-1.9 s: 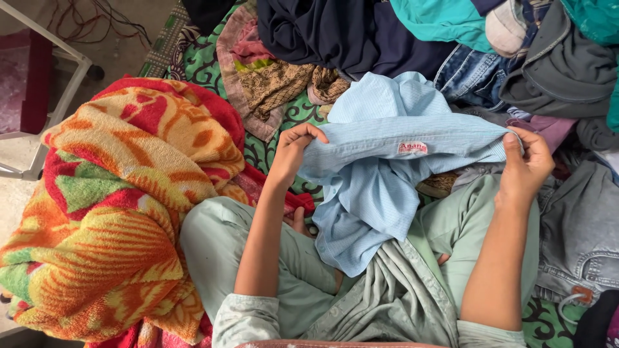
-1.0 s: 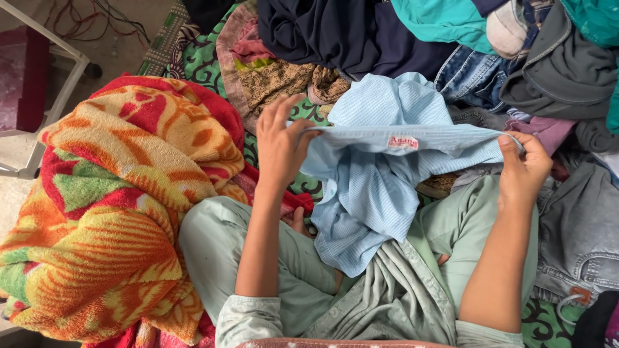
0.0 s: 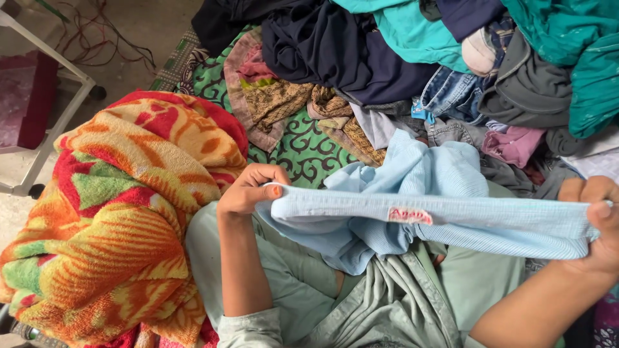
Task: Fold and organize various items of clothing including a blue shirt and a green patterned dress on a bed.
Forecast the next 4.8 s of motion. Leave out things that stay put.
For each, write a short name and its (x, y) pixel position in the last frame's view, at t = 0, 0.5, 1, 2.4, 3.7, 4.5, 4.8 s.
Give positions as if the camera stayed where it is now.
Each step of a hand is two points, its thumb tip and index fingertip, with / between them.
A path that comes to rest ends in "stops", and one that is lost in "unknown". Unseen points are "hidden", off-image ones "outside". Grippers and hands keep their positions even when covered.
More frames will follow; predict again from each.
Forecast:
light blue shirt: (406, 205) (392, 168) (381, 171) (382, 191) outside outside outside
left hand: (278, 188)/(283, 192) (284, 124)/(279, 113) (294, 117)/(285, 118) (395, 180)/(362, 150) outside outside outside
right hand: (599, 211)/(591, 226) (522, 117)/(506, 112) (463, 110)/(461, 105) (390, 169)/(391, 169) outside outside outside/(128, 324)

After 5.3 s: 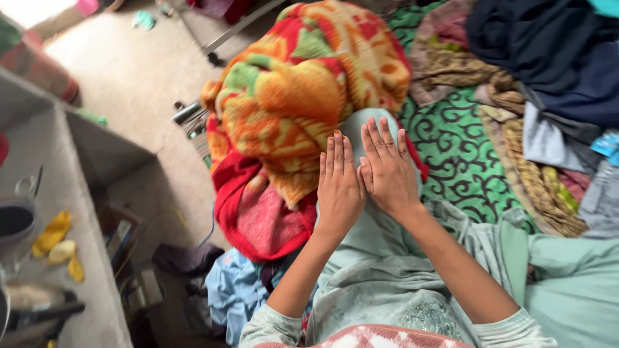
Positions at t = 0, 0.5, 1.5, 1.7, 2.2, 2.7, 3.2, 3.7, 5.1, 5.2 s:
teal green patterned dress: outside outside outside outside outside outside outside (588, 185) (505, 141) (506, 140)
left hand: (361, 167)/(345, 140) (475, 177)/(478, 145) (495, 168)/(506, 148) (497, 165)/(507, 145) (539, 172)/(557, 148) outside outside (503, 142)/(509, 137) (457, 154)/(458, 152) (454, 145)/(459, 147)
right hand: (365, 159)/(367, 125) (493, 168)/(514, 140) (492, 171)/(510, 148) (511, 155)/(530, 132) outside outside outside (490, 177)/(503, 172) (498, 163)/(531, 147) (494, 172)/(522, 161)

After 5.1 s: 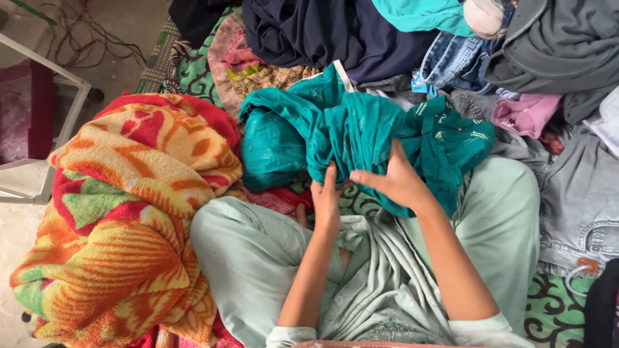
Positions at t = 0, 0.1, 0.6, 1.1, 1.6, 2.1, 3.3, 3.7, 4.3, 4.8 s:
teal green patterned dress: (353, 135) (354, 134) (351, 118) (348, 114) (328, 117) (318, 120) (312, 119) (311, 121) (314, 119) (332, 126)
left hand: (330, 168)/(333, 159) (320, 165)/(328, 158) (129, 136)/(142, 125) (312, 130)/(274, 113) (365, 177)/(367, 160) (325, 161)/(326, 138) (355, 164)/(356, 161) (357, 170)/(358, 177) (359, 174)/(356, 156) (244, 158)/(244, 146)
right hand: (358, 171)/(374, 130) (363, 176)/(378, 144) (531, 98)/(512, 100) (490, 89)/(492, 70) (441, 148)/(443, 134) (429, 139)/(456, 103) (371, 174)/(382, 170) (370, 176)/(383, 172) (391, 155)/(390, 141) (508, 128)/(520, 127)

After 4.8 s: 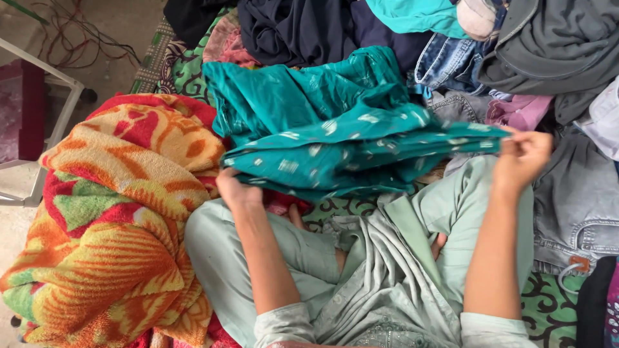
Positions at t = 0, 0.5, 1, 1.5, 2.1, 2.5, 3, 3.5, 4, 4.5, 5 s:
teal green patterned dress: (329, 130) (326, 134) (324, 135) (331, 141) (364, 170) (365, 172) (365, 174) (364, 174) (358, 165) (356, 168) (363, 169)
left hand: (239, 162)/(240, 150) (352, 183)/(344, 162) (320, 164)/(322, 153) (303, 162)/(300, 156) (235, 181)/(234, 171) (358, 183)/(361, 175) (318, 152)/(314, 147) (233, 140)/(227, 144) (359, 186)/(368, 179) (357, 181)/(352, 172) (217, 163)/(214, 164)
right hand: (503, 135)/(515, 135) (393, 182)/(403, 146) (401, 154)/(410, 141) (407, 152)/(403, 149) (535, 144)/(534, 132) (388, 168)/(386, 157) (425, 163)/(414, 149) (511, 124)/(512, 114) (396, 176)/(389, 175) (381, 181)/(380, 165) (526, 119)/(531, 124)

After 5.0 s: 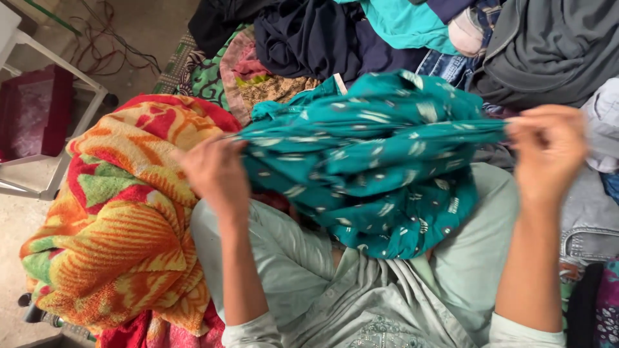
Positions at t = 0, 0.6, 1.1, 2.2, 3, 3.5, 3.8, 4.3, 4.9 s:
teal green patterned dress: (368, 159) (359, 160) (363, 163) (363, 154) (383, 121) (380, 142) (387, 140) (369, 168) (364, 181)
left hand: (234, 144)/(231, 144) (345, 188)/(363, 181) (348, 149)/(343, 143) (354, 145)/(337, 141) (252, 118)/(254, 116) (306, 139)/(321, 122) (331, 155)/(343, 138) (269, 110)/(276, 109) (338, 181)/(332, 175)
right hand: (521, 121)/(526, 126) (409, 179)/(410, 173) (383, 187)/(392, 179) (370, 145)/(365, 134) (531, 82)/(529, 84) (397, 140)/(396, 125) (357, 185)/(350, 172) (491, 229)/(468, 217) (396, 147)/(398, 136)

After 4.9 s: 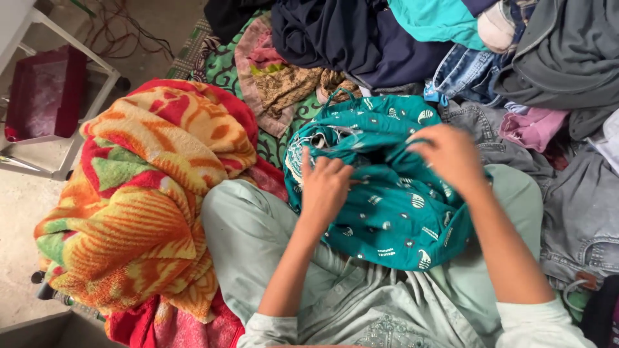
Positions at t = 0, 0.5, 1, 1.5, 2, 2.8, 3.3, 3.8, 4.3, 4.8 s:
teal green patterned dress: (379, 182) (374, 176) (377, 179) (387, 169) (393, 175) (393, 171) (397, 173) (402, 178) (397, 172) (414, 176)
left hand: (351, 180)/(345, 173) (318, 199)/(314, 181) (369, 155)/(363, 142) (344, 118)/(365, 119) (374, 163)/(388, 159) (402, 168)/(401, 169) (448, 275)/(472, 240) (449, 279)/(459, 255) (383, 179)/(387, 189) (395, 173)/(394, 182)
right hand: (414, 147)/(416, 136) (490, 129)/(487, 131) (387, 186)/(397, 165) (429, 163)/(434, 139) (468, 149)/(468, 148) (464, 175)/(468, 170) (420, 215)/(427, 190) (416, 221)/(421, 190) (436, 196)/(427, 182) (511, 233)/(509, 210)

